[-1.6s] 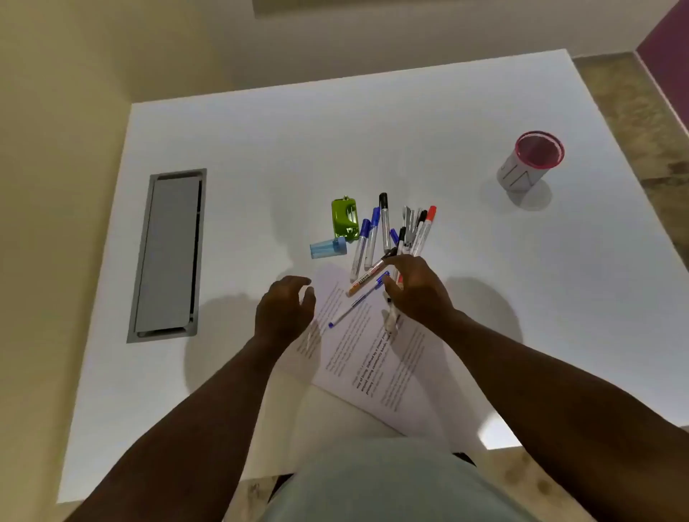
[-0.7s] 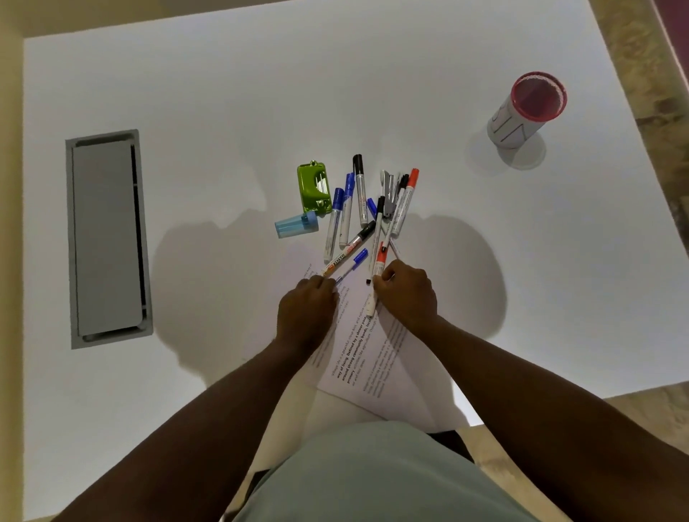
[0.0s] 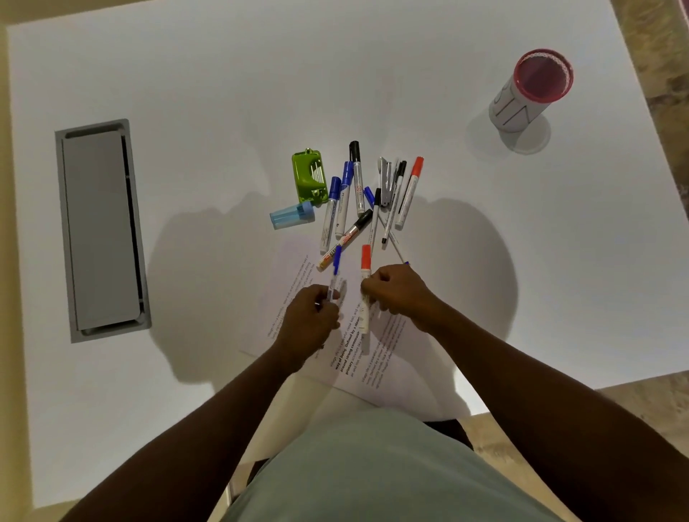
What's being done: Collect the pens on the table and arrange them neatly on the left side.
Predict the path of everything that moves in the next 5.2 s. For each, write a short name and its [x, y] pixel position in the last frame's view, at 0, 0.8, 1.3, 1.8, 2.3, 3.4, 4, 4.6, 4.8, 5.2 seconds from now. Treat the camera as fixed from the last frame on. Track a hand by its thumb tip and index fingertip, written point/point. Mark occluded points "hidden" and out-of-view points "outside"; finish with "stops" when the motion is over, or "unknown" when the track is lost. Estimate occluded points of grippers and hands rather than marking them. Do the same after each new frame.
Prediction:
blue-capped ballpoint pen: [334, 280] [275, 262] [270, 270] [232, 250] [155, 178] [156, 150] [163, 164] stops
red-capped white marker: [366, 288] [284, 268] [280, 276] [242, 252] [164, 177] [164, 152] [171, 161] stops
black marker with orange label: [346, 240] [346, 240] [343, 246] [329, 251] [200, 180] [181, 163] stops
black-capped ballpoint pen: [375, 226] [375, 226] [346, 237] [318, 233] [190, 161] [181, 152] [188, 155] stops
pair of blue-capped markers: [337, 207] [337, 207] [337, 207] [337, 207] [337, 207] [337, 207] [337, 207] [337, 207] [343, 189] [346, 194]
left hand: [331, 298]/[337, 293] [296, 263]/[293, 270] [290, 272]/[288, 279] [249, 249]/[250, 248] [168, 178]/[168, 178] [161, 162]/[156, 156] [280, 221]/[270, 209] [346, 211]/[333, 208] [353, 209]/[334, 200] [349, 211]/[335, 209]
right hand: [363, 284]/[373, 296] [363, 232]/[376, 241] [343, 227]/[352, 244] [321, 231]/[325, 244] [187, 174]/[199, 173] [183, 154]/[195, 153] [301, 195]/[307, 203] [404, 188]/[415, 199] [401, 187]/[416, 188] [400, 192]/[412, 198]

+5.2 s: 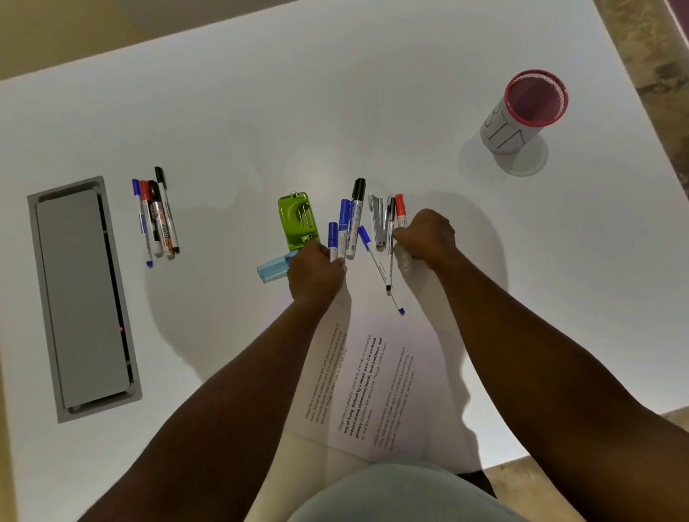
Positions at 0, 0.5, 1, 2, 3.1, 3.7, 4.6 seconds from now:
pair of blue-capped markers: [338, 237] [340, 229] [341, 233] [127, 258] [136, 217] [137, 221] [130, 216]
red-capped white marker: [403, 224] [409, 224] [393, 233] [217, 220] [177, 205] [187, 208] [161, 204]
black-capped ballpoint pen: [390, 244] [390, 244] [379, 253] [203, 225] [167, 212] stops
left hand: [343, 255]/[328, 254] [343, 236]/[329, 232] [352, 248]/[339, 245] [135, 243]/[133, 239] [131, 208]/[121, 201] [146, 227]/[122, 221] [149, 212]/[125, 207]
right hand: [395, 230]/[409, 236] [396, 233]/[412, 229] [373, 240]/[392, 244] [206, 229]/[209, 220] [170, 200]/[178, 189] [214, 224]/[221, 208] [164, 229]/[165, 201]

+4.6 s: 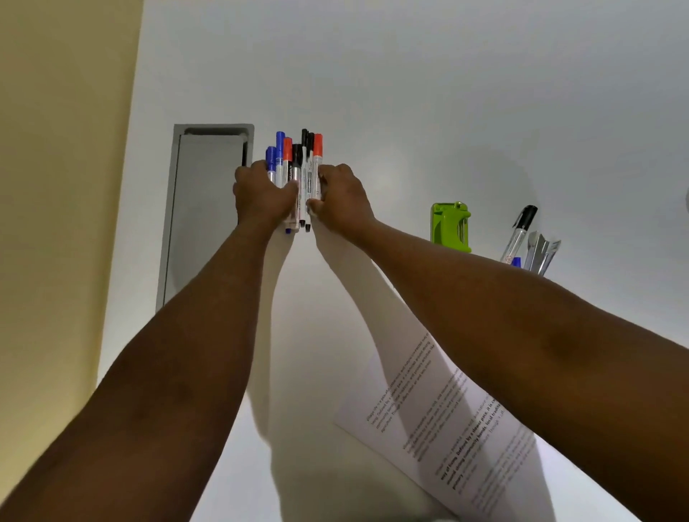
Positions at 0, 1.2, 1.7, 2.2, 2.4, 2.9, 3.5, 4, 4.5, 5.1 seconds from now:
blue-capped ballpoint pen: [516, 263] [516, 263] [521, 309] [553, 251] [559, 248] [513, 231] [355, 173] [356, 168] [314, 175] [306, 185]
black-capped white marker: [518, 235] [518, 235] [518, 235] [521, 235] [519, 233] [423, 205] [250, 189] [259, 174] [255, 167] [255, 167]
light blue translucent tube: [409, 274] [409, 274] [423, 278] [500, 260] [506, 258] [404, 242] [241, 211] [250, 191] [265, 176] [270, 175]
small silver stapler: [540, 253] [540, 253] [540, 253] [541, 253] [546, 251] [489, 224] [340, 187] [331, 193] [332, 187] [332, 179]
left hand: [297, 178]/[271, 165] [458, 316]/[452, 297] [429, 291]/[427, 283] [514, 269]/[504, 262] [513, 264]/[503, 253] [429, 243]/[424, 246] [251, 217]/[249, 221] [262, 196]/[257, 193] [278, 180]/[255, 163] [279, 176]/[250, 161]
right hand: [309, 201]/[317, 171] [512, 312]/[528, 319] [528, 318]/[540, 319] [531, 257]/[560, 256] [540, 261]/[560, 259] [487, 237]/[494, 240] [331, 198]/[349, 190] [351, 177]/[357, 172] [310, 169]/[320, 164] [328, 169]/[349, 150]

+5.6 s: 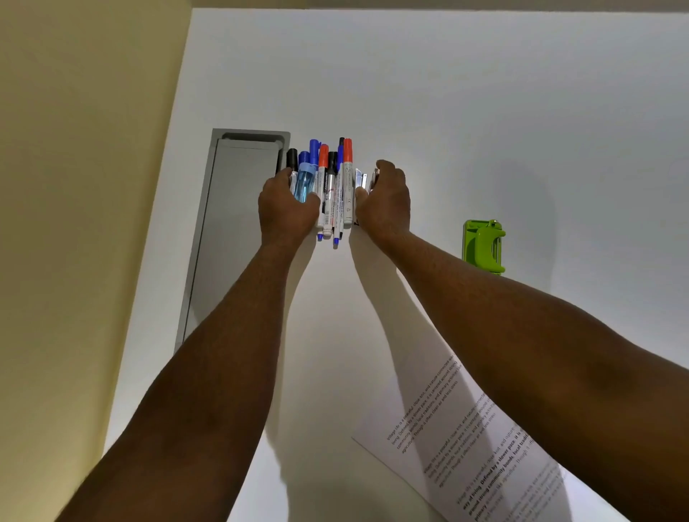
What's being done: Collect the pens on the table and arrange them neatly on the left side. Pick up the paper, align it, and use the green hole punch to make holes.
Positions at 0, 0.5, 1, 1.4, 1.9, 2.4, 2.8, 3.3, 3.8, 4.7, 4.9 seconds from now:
printed paper sheets: [468, 439] [468, 439] [468, 439] [468, 439] [458, 432] [458, 433] [458, 434] [459, 431] [451, 419] [458, 409] [460, 406]
left hand: [315, 191]/[293, 174] [324, 215]/[295, 193] [395, 323]/[364, 286] [434, 431]/[414, 399] [457, 517]/[425, 495] [468, 516]/[444, 495] [482, 504]/[455, 488] [443, 498]/[431, 478] [422, 452]/[414, 425] [437, 416]/[423, 390] [436, 413]/[422, 389]
right hand: [358, 184]/[379, 162] [362, 224]/[382, 192] [430, 333]/[446, 295] [510, 414]/[521, 378] [528, 422]/[537, 393] [521, 420]/[533, 402] [525, 416]/[532, 407] [520, 416]/[535, 393] [544, 419]/[551, 414] [540, 434]/[561, 420] [540, 430]/[562, 417]

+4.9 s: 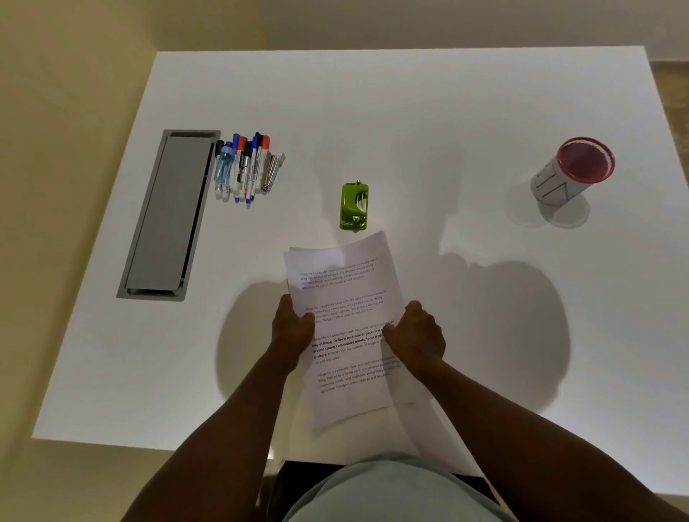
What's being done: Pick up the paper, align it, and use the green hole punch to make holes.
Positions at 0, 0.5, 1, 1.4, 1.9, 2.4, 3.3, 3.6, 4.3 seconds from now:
printed paper sheets: [349, 329] [360, 325] [355, 316] [356, 319] [386, 293] [426, 239] [423, 213] [423, 211] [413, 209]
left hand: [311, 315]/[304, 301] [311, 302]/[315, 292] [289, 233]/[292, 231] [285, 230]/[293, 243] [307, 209]/[327, 218] [339, 190]/[326, 187] [350, 191]/[348, 194] stops
right hand: [387, 322]/[406, 315] [401, 327]/[397, 302] [400, 304]/[392, 285] [393, 302]/[386, 294] [417, 288]/[411, 281] [455, 237]/[452, 232] [446, 209]/[445, 204] [448, 208]/[447, 202] [435, 204]/[435, 201]

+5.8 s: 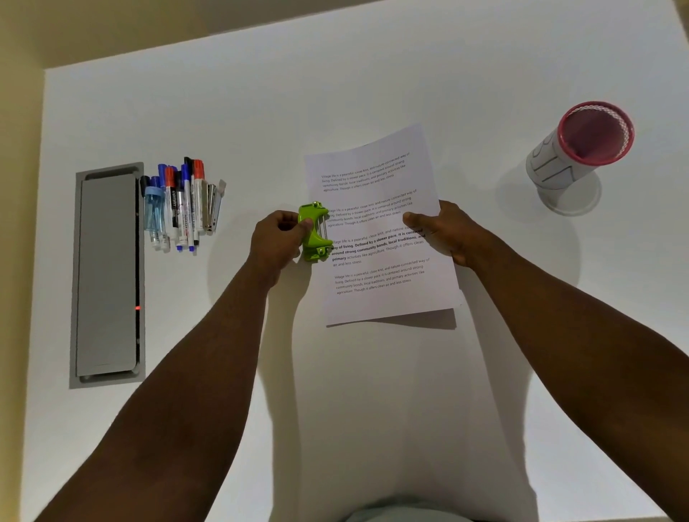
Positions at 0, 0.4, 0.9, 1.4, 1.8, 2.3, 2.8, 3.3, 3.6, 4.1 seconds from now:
printed paper sheets: [379, 229] [380, 230] [379, 230] [379, 230] [379, 228] [379, 226] [380, 227] [380, 228] [404, 230] [417, 274]
left hand: [308, 219]/[301, 218] [310, 221]/[301, 220] [309, 222]/[297, 235] [308, 222]/[291, 245] [311, 223]/[285, 242] [309, 223]/[287, 241] [309, 221]/[291, 245] [310, 220]/[296, 240] [311, 220]/[296, 240] [306, 219]/[294, 253]
right hand: [404, 218]/[404, 207] [403, 215]/[403, 207] [403, 215]/[404, 208] [405, 216]/[405, 209] [405, 217]/[407, 208] [405, 217]/[408, 209] [406, 218]/[406, 210] [408, 218]/[408, 210] [430, 223]/[429, 219] [447, 268]/[441, 262]

